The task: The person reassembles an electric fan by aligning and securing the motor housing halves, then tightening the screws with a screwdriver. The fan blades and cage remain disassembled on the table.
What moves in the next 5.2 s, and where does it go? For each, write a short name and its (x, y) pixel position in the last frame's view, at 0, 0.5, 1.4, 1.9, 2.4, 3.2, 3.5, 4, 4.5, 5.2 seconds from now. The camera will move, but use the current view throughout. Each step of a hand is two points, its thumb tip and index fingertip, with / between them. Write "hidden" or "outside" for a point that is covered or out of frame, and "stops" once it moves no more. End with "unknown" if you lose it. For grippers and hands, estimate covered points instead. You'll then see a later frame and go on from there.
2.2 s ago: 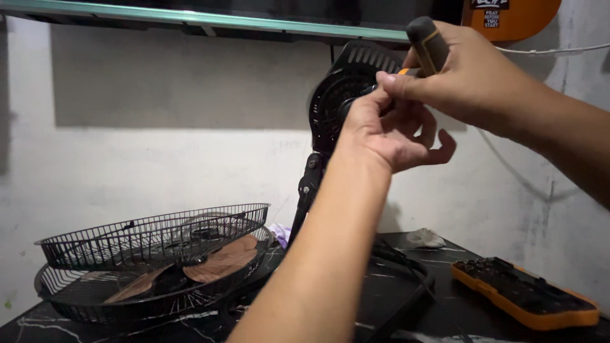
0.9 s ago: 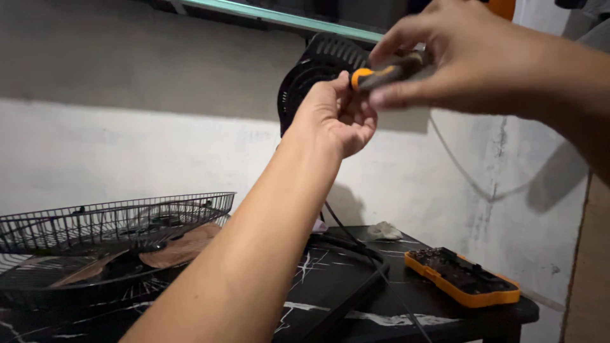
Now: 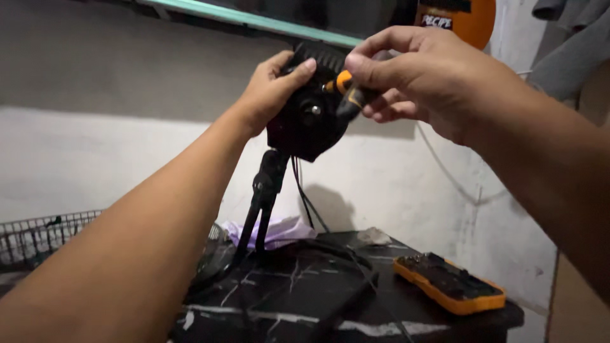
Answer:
orange and gray T-handle screwdriver: (355, 90) (347, 89) (355, 83) (344, 74) (369, 89) (358, 111) (363, 85) (364, 93) (370, 93) (369, 102)
left hand: (313, 64)/(315, 67) (313, 62)/(311, 67) (314, 63)/(313, 68) (314, 62)/(312, 71) (318, 67)/(310, 67) (317, 67)/(308, 67) (320, 66)/(310, 66) (320, 65)/(312, 66) (316, 62)/(311, 63) (300, 52)/(316, 56)
right hand: (356, 72)/(354, 69) (353, 88)/(345, 72) (359, 83)/(350, 43) (349, 84)/(368, 76) (365, 93)/(383, 88) (369, 90)/(360, 100) (355, 97)/(354, 83) (353, 76)/(380, 64) (357, 83)/(382, 58) (365, 93)/(382, 69)

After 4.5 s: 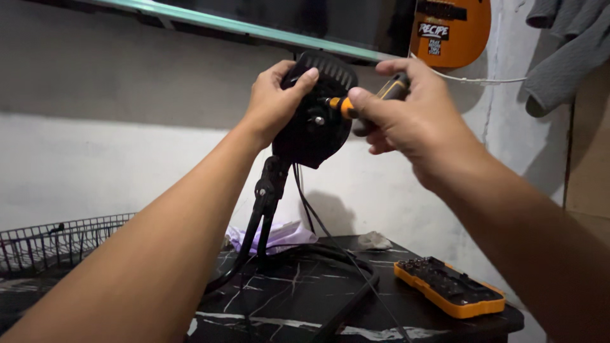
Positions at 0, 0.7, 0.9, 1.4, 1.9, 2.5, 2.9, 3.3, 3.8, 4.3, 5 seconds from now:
orange and gray T-handle screwdriver: (367, 105) (366, 113) (364, 112) (362, 104) (340, 91) (343, 89) (349, 86) (351, 78) (337, 82) (329, 86) (330, 74)
black fan motor housing on stand: (311, 129) (290, 127) (285, 128) (288, 126) (287, 118) (289, 121) (294, 120) (295, 121) (290, 121) stops
left hand: (315, 72)/(310, 73) (299, 62)/(314, 67) (299, 61)/(310, 72) (298, 60)/(307, 76) (289, 53)/(304, 69) (294, 56)/(310, 72) (288, 55)/(300, 62) (292, 51)/(305, 63) (290, 54)/(309, 63) (291, 52)/(310, 69) (291, 51)/(311, 70)
right hand: (355, 95)/(379, 71) (362, 105)/(379, 81) (369, 106)/(387, 81) (365, 99)/(374, 80) (337, 81)/(351, 80) (340, 82)/(352, 80) (350, 76)/(361, 82) (368, 89)/(365, 72) (346, 86)/(355, 75) (321, 75)/(338, 72) (321, 93)/(342, 78)

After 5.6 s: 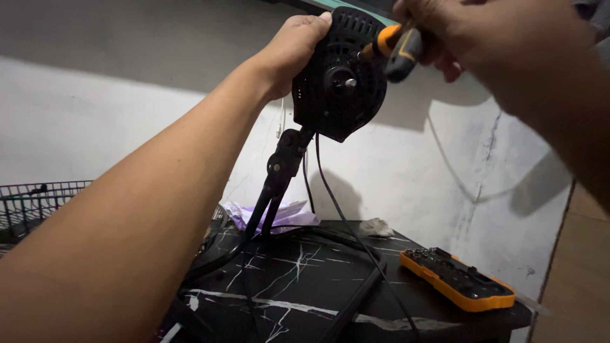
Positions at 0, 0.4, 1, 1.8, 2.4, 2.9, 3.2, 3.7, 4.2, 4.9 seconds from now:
orange and gray T-handle screwdriver: (397, 46) (385, 46) (386, 34) (403, 33) (398, 51) (406, 53) (431, 62) (426, 62) (423, 73) (424, 74)
black fan motor housing on stand: (338, 91) (339, 92) (339, 90) (335, 89) (344, 94) (350, 95) (351, 94) (345, 96) stops
left hand: (329, 16)/(343, 42) (330, 14)/(345, 41) (332, 16)/(344, 43) (324, 16)/(333, 42) (292, 41)/(309, 66) (304, 115)/(315, 146) (309, 113)/(311, 147) (363, 12)/(371, 53) (362, 16)/(367, 45) (363, 18)/(363, 46)
right hand: (407, 1)/(410, 32) (404, 46)/(400, 32) (378, 8)/(388, 7) (406, 40)/(424, 31) (389, 61)/(404, 57) (394, 56)/(409, 55) (432, 60)/(436, 67) (427, 67)/(434, 69) (427, 62)/(423, 65) (426, 84)/(407, 67)

